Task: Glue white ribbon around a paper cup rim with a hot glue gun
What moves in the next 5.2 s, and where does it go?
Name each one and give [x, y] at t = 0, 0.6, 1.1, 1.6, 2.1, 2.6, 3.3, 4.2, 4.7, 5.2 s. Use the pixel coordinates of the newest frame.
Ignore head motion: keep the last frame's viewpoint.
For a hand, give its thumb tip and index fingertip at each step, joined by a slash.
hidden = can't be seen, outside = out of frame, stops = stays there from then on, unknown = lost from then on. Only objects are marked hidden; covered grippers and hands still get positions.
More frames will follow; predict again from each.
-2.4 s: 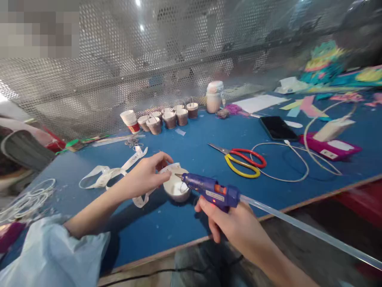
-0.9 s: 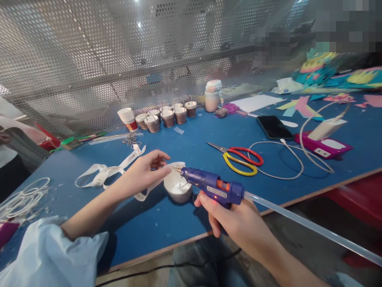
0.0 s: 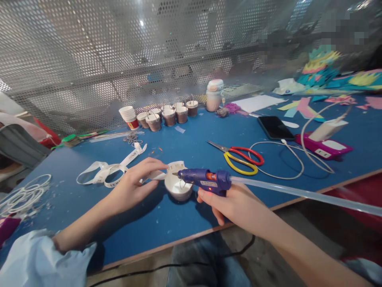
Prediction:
blue hot glue gun: [207, 180] [215, 184] [193, 186] [199, 176] [207, 174] [198, 185] [192, 187] [191, 187] stops
white printed ribbon: [160, 176] [161, 181] [161, 171] [159, 170] [165, 161] [168, 159] [166, 160] [165, 161] stops
left hand: [155, 177]/[168, 169] [159, 182]/[168, 173] [165, 178]/[165, 169] [156, 186]/[166, 158] [161, 163]/[168, 162] [169, 160]/[171, 162] [169, 162]/[173, 162] stops
right hand: [199, 192]/[203, 209] [202, 191]/[204, 193] [191, 192]/[188, 188] [192, 182]/[193, 179] [194, 181]/[195, 181] [203, 192]/[200, 192] [207, 194]/[198, 194] [208, 198]/[198, 196] [206, 197]/[197, 197] [205, 196]/[198, 199]

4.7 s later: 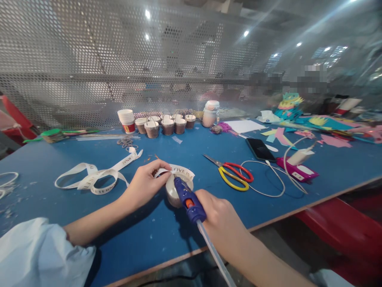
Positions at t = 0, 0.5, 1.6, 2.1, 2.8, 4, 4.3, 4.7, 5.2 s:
blue hot glue gun: [189, 200] [188, 202] [192, 200] [207, 203] [204, 204] [219, 204] [229, 205] [230, 207] [231, 208]
white printed ribbon: [165, 170] [165, 171] [163, 170] [164, 175] [163, 181] [168, 174] [173, 173] stops
left hand: [170, 172]/[170, 172] [170, 173]/[171, 173] [169, 173]/[169, 173] [170, 176]/[171, 177] [167, 182]/[170, 184] [169, 178]/[171, 166] [173, 177]/[173, 181] [177, 176]/[175, 181] [181, 178]/[179, 178]
right hand: [205, 210]/[196, 210] [203, 209]/[196, 211] [191, 206]/[195, 212] [202, 207]/[211, 217] [200, 209]/[206, 218] [210, 206]/[216, 216] [219, 206]/[226, 218] [220, 209]/[227, 219] [221, 210]/[227, 220]

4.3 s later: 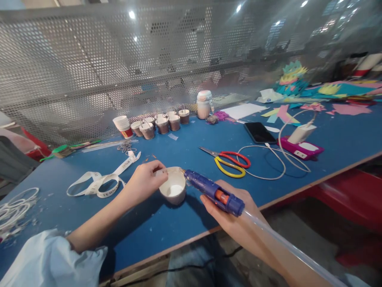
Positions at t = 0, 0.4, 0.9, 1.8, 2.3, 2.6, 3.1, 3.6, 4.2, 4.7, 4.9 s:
blue hot glue gun: [214, 193] [216, 194] [217, 195] [218, 196] [217, 197] [219, 197] [219, 197] [206, 192] [198, 189] [191, 186] [191, 187]
left hand: [165, 174]/[166, 177] [168, 172]/[168, 176] [173, 174]/[172, 174] [172, 173]/[172, 176] [172, 174]/[169, 177] [174, 173]/[174, 174] [175, 174]/[174, 173] [166, 176]/[160, 181] [169, 178]/[162, 183] [168, 170]/[161, 176] [170, 167]/[162, 175]
right hand: [205, 195]/[212, 205] [206, 197]/[213, 205] [208, 198]/[213, 207] [208, 199]/[212, 207] [208, 199]/[213, 208] [209, 200]/[214, 207] [208, 198]/[212, 205] [202, 199]/[206, 204] [199, 194]/[204, 199] [196, 196]/[196, 195] [195, 198]/[197, 197]

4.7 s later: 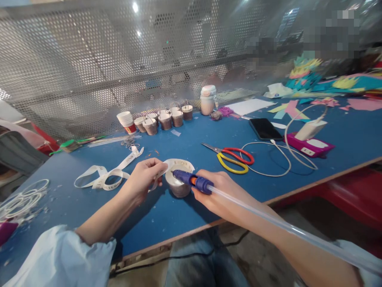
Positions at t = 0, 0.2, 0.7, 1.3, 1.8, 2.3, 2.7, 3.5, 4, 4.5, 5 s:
blue hot glue gun: [193, 181] [193, 182] [186, 185] [186, 185] [186, 185] [189, 183] [194, 179] [195, 179] [202, 179] [197, 179] [204, 185]
left hand: [170, 165]/[163, 170] [172, 162]/[164, 169] [174, 158]/[167, 164] [174, 159]/[165, 165] [173, 160]/[165, 166] [174, 161]/[165, 167] [174, 161]/[166, 167] [175, 162]/[166, 168] stops
right hand: [197, 190]/[197, 189] [196, 192]/[198, 192] [198, 192]/[193, 191] [199, 190]/[193, 190] [198, 194]/[192, 194] [192, 189]/[192, 193] [192, 184]/[195, 191] [192, 187]/[197, 198] [195, 188]/[202, 197] [189, 190]/[199, 199] [197, 196]/[203, 205]

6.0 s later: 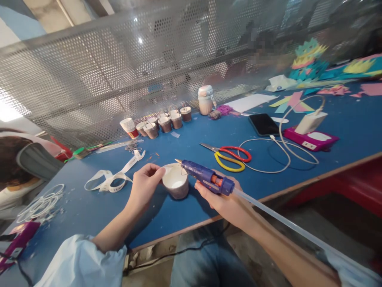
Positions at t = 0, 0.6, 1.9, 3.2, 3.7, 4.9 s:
blue hot glue gun: [208, 178] [215, 179] [189, 152] [178, 150] stops
white printed ribbon: [164, 167] [162, 168] [156, 171] [159, 172] [161, 171] [160, 168]
left hand: [166, 168]/[163, 173] [171, 170]/[170, 166] [153, 162]/[151, 172] [165, 172]/[165, 175] [166, 172]/[167, 174] [156, 176]/[164, 164]
right hand: [197, 183]/[206, 191] [204, 184]/[210, 192] [196, 154]/[202, 159] [175, 166]/[176, 169] [176, 165]/[180, 170] [174, 165]/[174, 168]

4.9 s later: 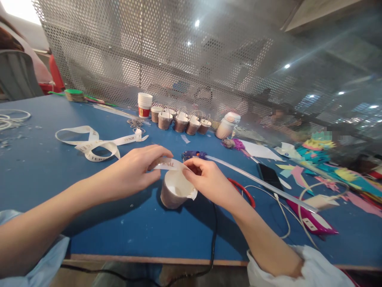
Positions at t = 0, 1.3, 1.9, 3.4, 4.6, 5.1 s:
blue hot glue gun: [195, 155] [197, 160] [234, 193] [197, 204] [204, 167] [200, 166]
left hand: [158, 171]/[171, 162] [176, 168]/[181, 165] [171, 171]/[180, 164] [174, 172]/[180, 164] [172, 171]/[174, 167] [169, 176]/[172, 173]
right hand: [182, 169]/[179, 172] [193, 165]/[192, 164] [220, 197]/[219, 188] [201, 205]/[198, 208] [200, 171]/[197, 170] [208, 180]/[204, 175]

